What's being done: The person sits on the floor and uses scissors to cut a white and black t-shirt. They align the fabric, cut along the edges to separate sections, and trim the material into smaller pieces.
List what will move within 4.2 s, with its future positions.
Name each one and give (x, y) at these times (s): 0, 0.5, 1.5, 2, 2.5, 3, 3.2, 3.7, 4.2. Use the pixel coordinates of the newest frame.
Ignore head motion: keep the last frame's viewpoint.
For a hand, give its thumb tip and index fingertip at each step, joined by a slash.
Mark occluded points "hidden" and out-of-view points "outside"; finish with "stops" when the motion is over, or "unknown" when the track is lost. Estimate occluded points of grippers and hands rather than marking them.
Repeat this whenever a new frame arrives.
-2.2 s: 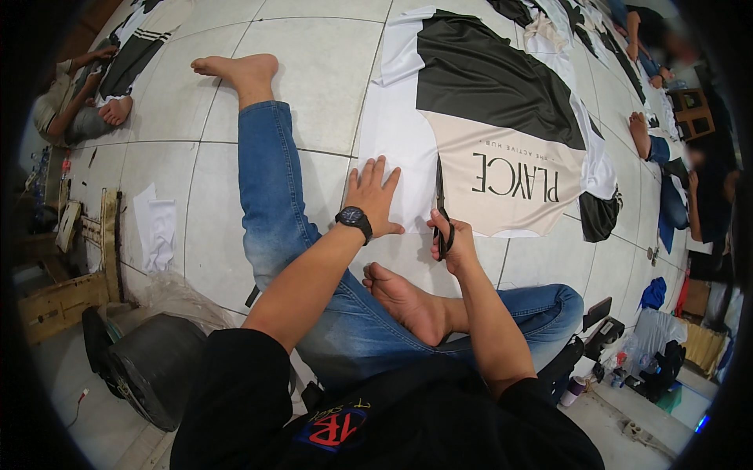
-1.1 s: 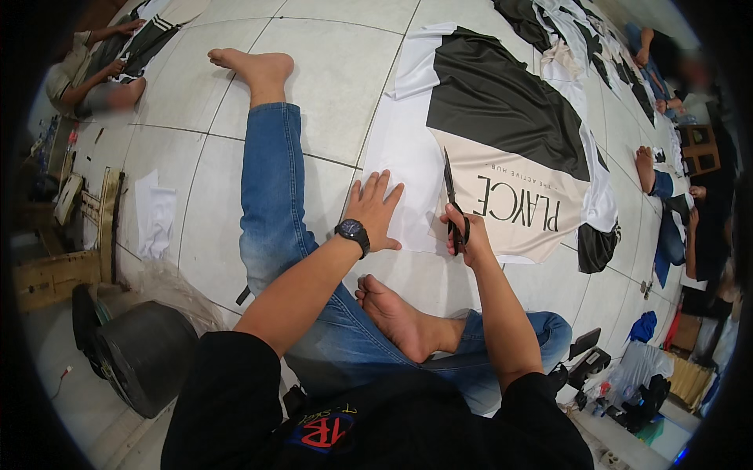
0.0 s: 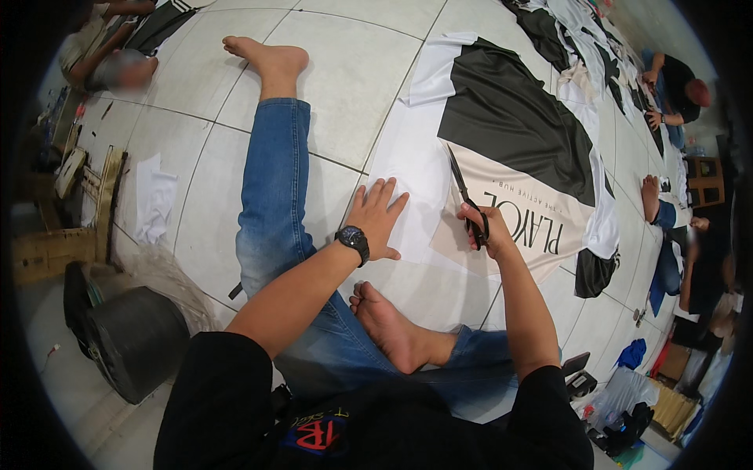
black scissors: (467, 200) (471, 192) (479, 187) (535, 287) (489, 306) (447, 295) (445, 290) (445, 279) (447, 271)
black, white and cream t-shirt fabric: (500, 148) (499, 147) (498, 146) (513, 184) (511, 219) (513, 213) stops
right hand: (462, 205)/(462, 222) (465, 199)/(474, 214) (481, 203)/(488, 208) (533, 312)/(546, 290) (498, 312)/(481, 316) (447, 302)/(441, 317) (443, 295)/(438, 313) (441, 285)/(435, 301) (440, 274)/(436, 291)

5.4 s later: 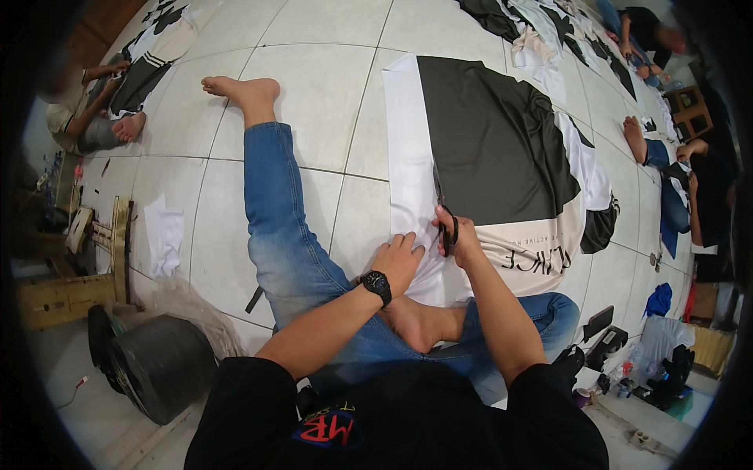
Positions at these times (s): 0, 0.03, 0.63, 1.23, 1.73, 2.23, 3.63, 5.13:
black scissors: (442, 209) (442, 205) (442, 184) (441, 164) (439, 148) (435, 137) (431, 103) (435, 101)
black, white and cream t-shirt fabric: (489, 170) (489, 169) (492, 170) (493, 171) (492, 170) (491, 169) (494, 164) (508, 167)
left hand: (409, 271)/(419, 247) (409, 271)/(419, 247) (409, 270)/(419, 249) (409, 270)/(418, 250) (409, 272)/(419, 249) (409, 272)/(419, 251) (409, 273)/(419, 252) (400, 250)/(403, 235)
right hand: (436, 207)/(436, 228) (436, 204)/(436, 225) (436, 178)/(435, 200) (434, 154)/(433, 179) (431, 136)/(433, 163) (426, 128)/(429, 149) (422, 89)/(424, 106) (428, 98)/(430, 117)

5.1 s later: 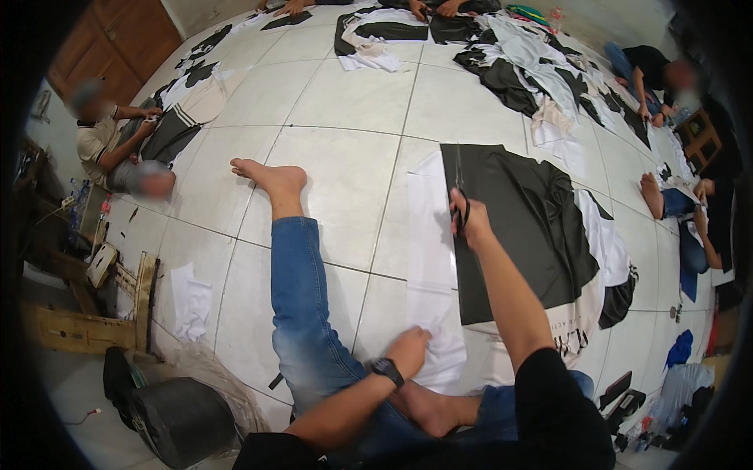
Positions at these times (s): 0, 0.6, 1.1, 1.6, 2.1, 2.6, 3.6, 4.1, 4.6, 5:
black scissors: (459, 195) (471, 314) (649, 425) (560, 372) (554, 379) (663, 194) (571, 334) (494, 410) (461, 399) (449, 392)
black, white and cream t-shirt fabric: (529, 244) (529, 244) (550, 280) (391, 306) (445, 271) (539, 126) (504, 239) (504, 239) (504, 239) (501, 258)
wide white fabric strip: (433, 276) (144, 279) (192, 292) stops
left hand: (421, 342)/(425, 328) (233, 285)/(226, 276) (494, 223)/(518, 225) (114, 287)/(140, 261) (413, 265)/(409, 270) (423, 22)/(426, 23) (403, 309)/(394, 285) (396, 308)/(390, 291) (424, 352)/(419, 349) (435, 346)/(432, 352)
right hand: (452, 194)/(454, 212) (483, 336)/(494, 321) (614, 460)/(620, 430) (544, 422)/(539, 394) (540, 408)/(535, 391) (644, 202)/(644, 193) (562, 347)/(563, 337) (496, 429)/(481, 416) (467, 403)/(452, 412) (452, 397)/(442, 405)

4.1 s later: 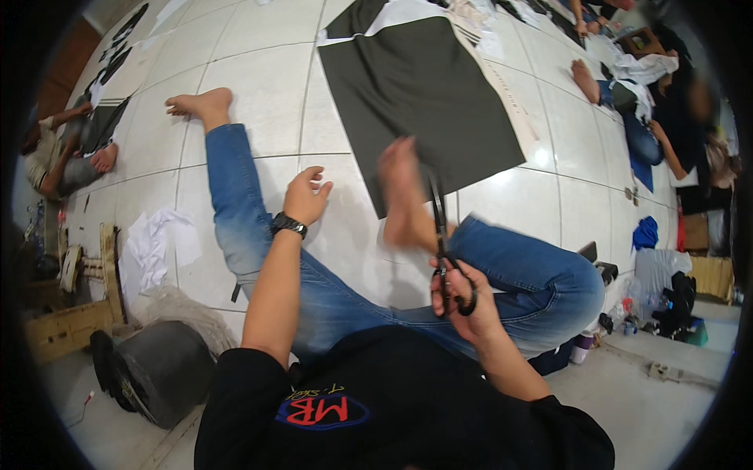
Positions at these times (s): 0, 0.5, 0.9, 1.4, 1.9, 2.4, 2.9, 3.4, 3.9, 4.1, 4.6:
black scissors: (444, 253) (415, 265) (400, 259) (399, 257) (402, 257) (399, 256) (394, 250) (390, 243) (386, 233) (384, 227) (379, 212)
black, white and cream t-shirt fabric: (424, 100) (424, 100) (422, 122) (420, 122) (420, 121) (421, 120) (420, 118) (417, 116) (417, 114) stops
left hand: (329, 184)/(321, 171) (367, 225)/(363, 226) (377, 218)/(377, 227) (374, 217)/(374, 224) (373, 220)/(375, 226) (373, 219)/(375, 224) (374, 221)/(373, 225) (373, 223)/(372, 227) (370, 229)/(366, 232) (370, 230)/(367, 233) (373, 233)/(365, 238)
right hand: (451, 271)/(433, 265) (421, 266)/(409, 283) (403, 261)/(398, 276) (401, 262)/(399, 278) (404, 262)/(403, 278) (395, 264)/(399, 276) (391, 256)/(397, 274) (386, 249)/(390, 266) (381, 238)/(385, 255) (379, 232)/(383, 250) (374, 214)/(380, 233)

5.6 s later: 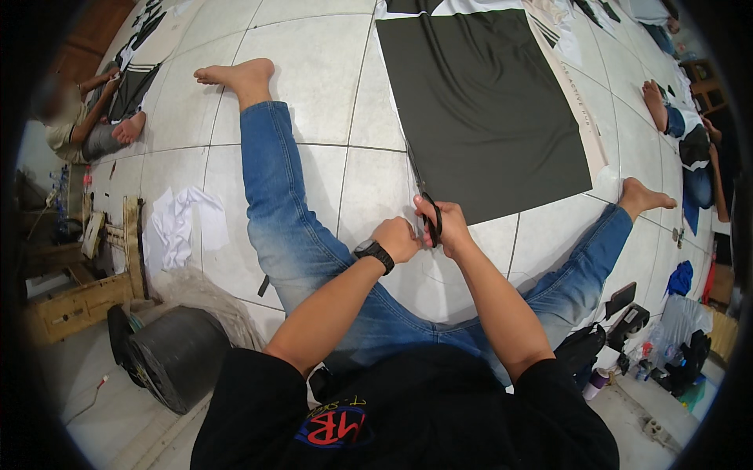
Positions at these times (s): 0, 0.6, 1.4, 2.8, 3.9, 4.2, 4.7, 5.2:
black scissors: (425, 197) (421, 185) (501, 219) (442, 193) (434, 184) (434, 180) (430, 162) (426, 147)
black, white and cream t-shirt fabric: (487, 108) (488, 108) (495, 114) (504, 108) (501, 108) (495, 108) stops
thin white fabric trimming: (412, 206) (409, 202) (354, 155) (351, 167) stops
left hand: (416, 241)/(408, 247) (414, 242)/(408, 246) (375, 189)/(367, 181) (411, 132)/(411, 140) stops
right hand: (416, 197)/(423, 219) (413, 185)/(417, 206) (492, 241)/(511, 225) (444, 192)/(428, 208) (426, 182)/(432, 205) (423, 181)/(433, 202) (420, 164)/(434, 185) (417, 145)/(423, 168)

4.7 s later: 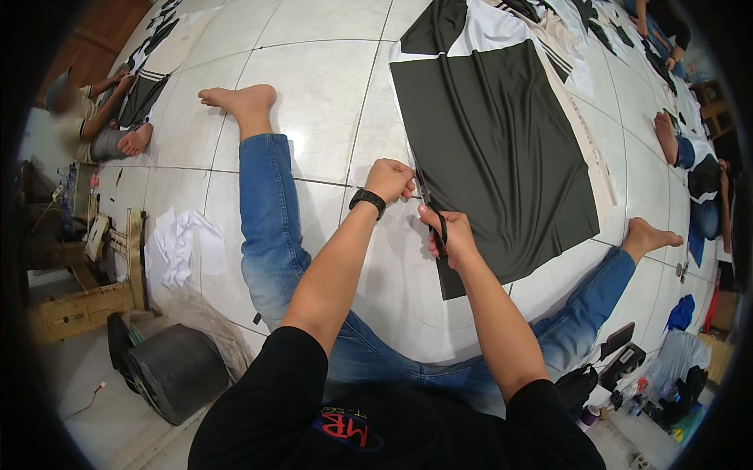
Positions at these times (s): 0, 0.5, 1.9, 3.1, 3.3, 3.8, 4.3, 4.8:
black scissors: (429, 206) (426, 190) (449, 267) (443, 258) (440, 248) (452, 241) stops
black, white and cream t-shirt fabric: (494, 153) (495, 150) (522, 189) stops
left hand: (412, 172)/(413, 179) (414, 173)/(414, 179) (404, 227)/(403, 225) (420, 192)/(423, 196) (424, 191)/(426, 196) (435, 186)/(434, 192) stops
right hand: (419, 208)/(432, 230) (417, 189)/(422, 211) (446, 277)/(443, 291) (442, 260)/(426, 267) (447, 249)/(426, 259) (448, 250)/(449, 267) (451, 252)/(459, 270) (449, 255)/(457, 271)

